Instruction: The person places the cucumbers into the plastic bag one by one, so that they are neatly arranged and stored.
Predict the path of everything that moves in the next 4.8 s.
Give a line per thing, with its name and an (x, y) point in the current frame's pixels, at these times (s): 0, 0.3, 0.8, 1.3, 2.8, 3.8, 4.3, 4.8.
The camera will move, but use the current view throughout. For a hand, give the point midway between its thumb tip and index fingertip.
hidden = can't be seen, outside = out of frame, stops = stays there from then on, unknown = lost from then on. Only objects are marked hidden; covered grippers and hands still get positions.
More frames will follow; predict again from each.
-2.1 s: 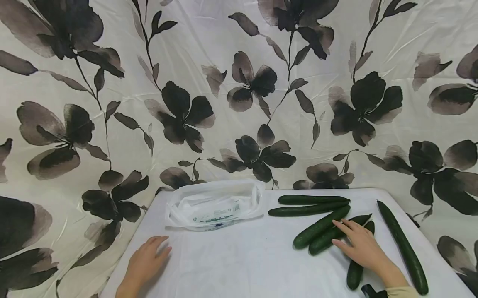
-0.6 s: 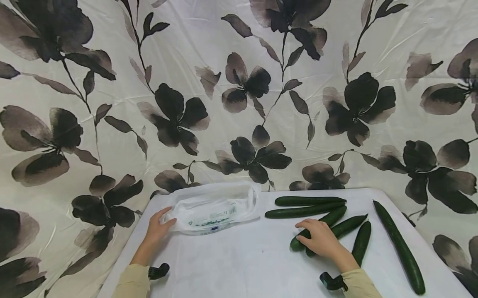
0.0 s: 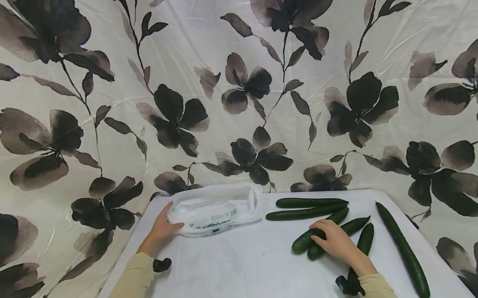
short green cucumber: (361, 252) (361, 252) (361, 252) (359, 258) (293, 256) (234, 218) (221, 207) (209, 202)
left hand: (172, 212) (174, 211) (175, 214) (176, 216) (177, 218) stops
right hand: (302, 231) (317, 234) (343, 245) (346, 259) (277, 256) (223, 219) (209, 209) (197, 204)

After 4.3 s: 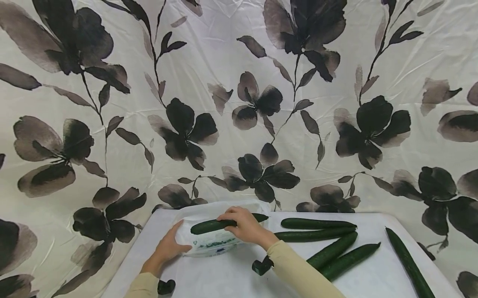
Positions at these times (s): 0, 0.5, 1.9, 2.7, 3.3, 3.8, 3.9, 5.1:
short green cucumber: (228, 223) (216, 217) (219, 212) (218, 214) (219, 215) stops
right hand: (214, 224) (201, 218) (203, 212) (203, 213) (209, 213) (221, 212) (221, 212) (226, 212)

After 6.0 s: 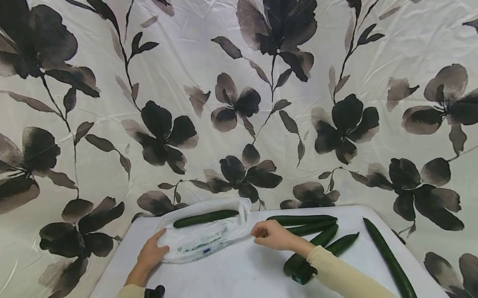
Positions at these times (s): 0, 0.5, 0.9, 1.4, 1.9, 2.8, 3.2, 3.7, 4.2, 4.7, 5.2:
green cucumber with pointed stem: (330, 252) (330, 252) (330, 252) (330, 252) (329, 256) (313, 274) (291, 267) (265, 254) (241, 234) (224, 229) (211, 225)
right hand: (245, 237) (276, 243) (301, 251) (318, 248) (319, 252) (301, 272) (280, 266) (256, 252) (232, 234) (216, 228) (201, 225)

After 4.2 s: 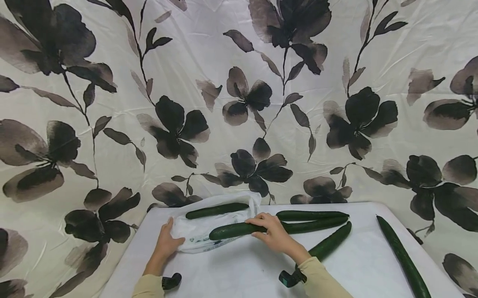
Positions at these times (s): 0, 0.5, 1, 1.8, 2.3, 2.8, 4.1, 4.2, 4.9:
green cucumber with pointed stem: (250, 228) (234, 222) (221, 218) (208, 218) (210, 214) (215, 215) stops
right hand: (241, 227) (226, 220) (212, 217) (199, 218) (199, 214) (204, 215) (209, 215) stops

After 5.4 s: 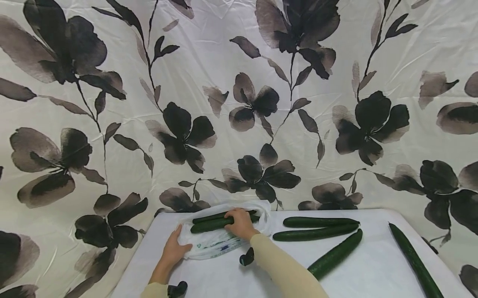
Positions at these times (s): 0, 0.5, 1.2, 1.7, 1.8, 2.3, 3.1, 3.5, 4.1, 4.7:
thick green cucumber: (335, 256) (335, 256) (335, 256) (335, 256) (335, 256) (335, 256) (334, 254) (331, 260) (301, 268) (255, 247)
right hand: (218, 220) (226, 216) (251, 223) (280, 228) (288, 230) (323, 234) (323, 252) (315, 258) (284, 263) (243, 245)

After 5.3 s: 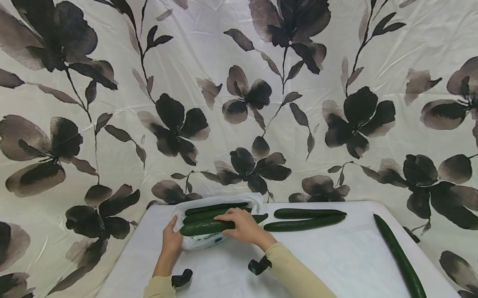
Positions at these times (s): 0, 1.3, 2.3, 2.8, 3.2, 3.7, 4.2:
thick green cucumber: (223, 225) (210, 218) (215, 220) (217, 222) stops
right hand: (211, 225) (198, 219) (203, 221) (204, 223) stops

